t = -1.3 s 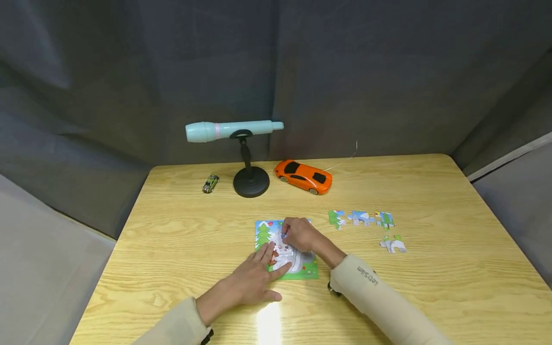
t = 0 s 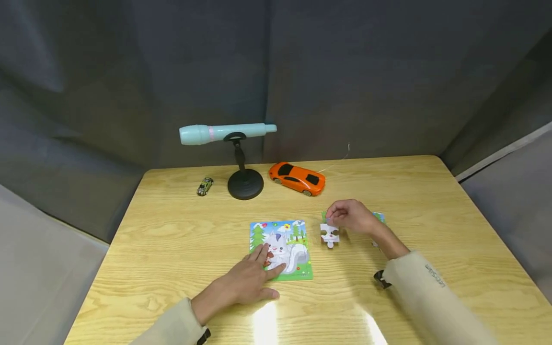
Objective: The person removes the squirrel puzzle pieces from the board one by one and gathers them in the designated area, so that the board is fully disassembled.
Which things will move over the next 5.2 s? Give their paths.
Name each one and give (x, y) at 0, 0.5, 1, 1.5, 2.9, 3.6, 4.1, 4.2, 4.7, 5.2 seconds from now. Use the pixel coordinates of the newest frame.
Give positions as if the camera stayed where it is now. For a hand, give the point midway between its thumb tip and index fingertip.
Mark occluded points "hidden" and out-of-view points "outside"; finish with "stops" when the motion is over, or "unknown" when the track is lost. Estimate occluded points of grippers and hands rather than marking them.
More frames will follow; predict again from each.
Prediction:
white squirrel face puzzle piece: (329, 235) (354, 241) (361, 244) stops
tree and squirrel cheek puzzle piece: (258, 243) (258, 243) (258, 243) (258, 243) (260, 249) (261, 249) (260, 246) (260, 244) (292, 232) (333, 237)
right hand: (335, 219) (359, 224) (362, 229) (356, 225) (275, 245) (276, 243) (274, 241) (272, 239) (304, 227) (344, 228)

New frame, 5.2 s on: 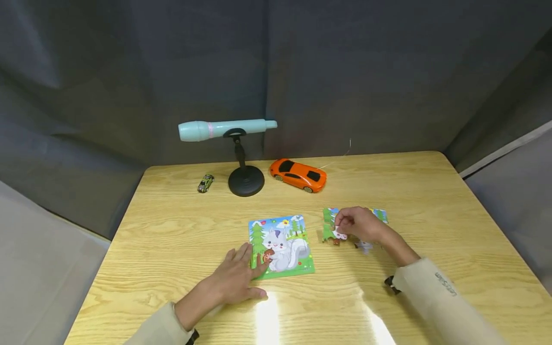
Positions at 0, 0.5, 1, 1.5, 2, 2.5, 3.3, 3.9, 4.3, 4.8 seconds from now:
tail and grass corner puzzle piece: (301, 260) (301, 260) (301, 260) (301, 260) (301, 260) (299, 260) (299, 259) (338, 247) (378, 255) (399, 267)
right hand: (344, 226) (347, 229) (342, 229) (312, 239) (303, 248) (303, 256) (304, 245) (344, 233) (382, 239) (399, 249)

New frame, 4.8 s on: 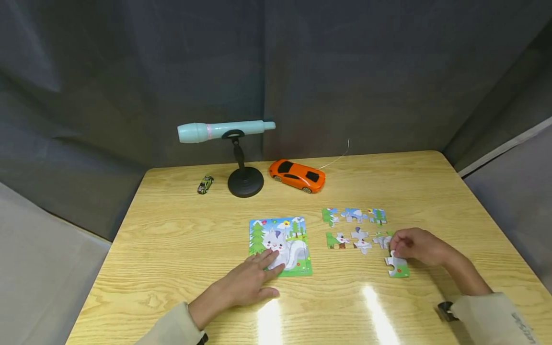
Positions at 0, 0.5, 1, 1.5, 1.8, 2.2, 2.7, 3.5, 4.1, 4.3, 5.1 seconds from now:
white squirrel body puzzle piece: (282, 260) (282, 260) (282, 260) (282, 260) (282, 260) (278, 262) (278, 263) (280, 262) (319, 250) (335, 249) (368, 268)
right hand: (398, 249) (398, 250) (364, 238) (304, 246) (292, 255) (292, 261) (292, 262) (289, 253) (331, 240) (347, 239) (375, 255)

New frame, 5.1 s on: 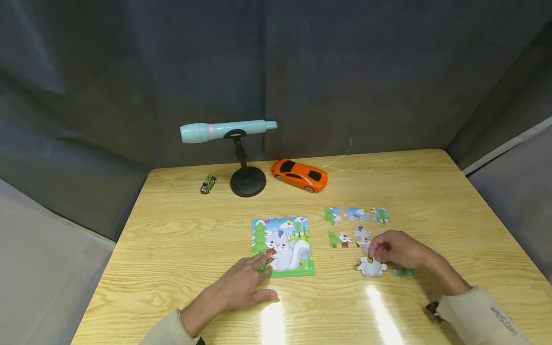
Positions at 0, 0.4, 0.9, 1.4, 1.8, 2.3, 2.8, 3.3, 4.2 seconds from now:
tree trunk and acorn corner puzzle piece: hidden hidden (266, 263) (266, 263) (266, 263) (262, 263) (264, 263) (274, 254) (337, 262)
right hand: (378, 254) (378, 255) (354, 245) (304, 244) (280, 251) (274, 255) (273, 251) (283, 239) (345, 247)

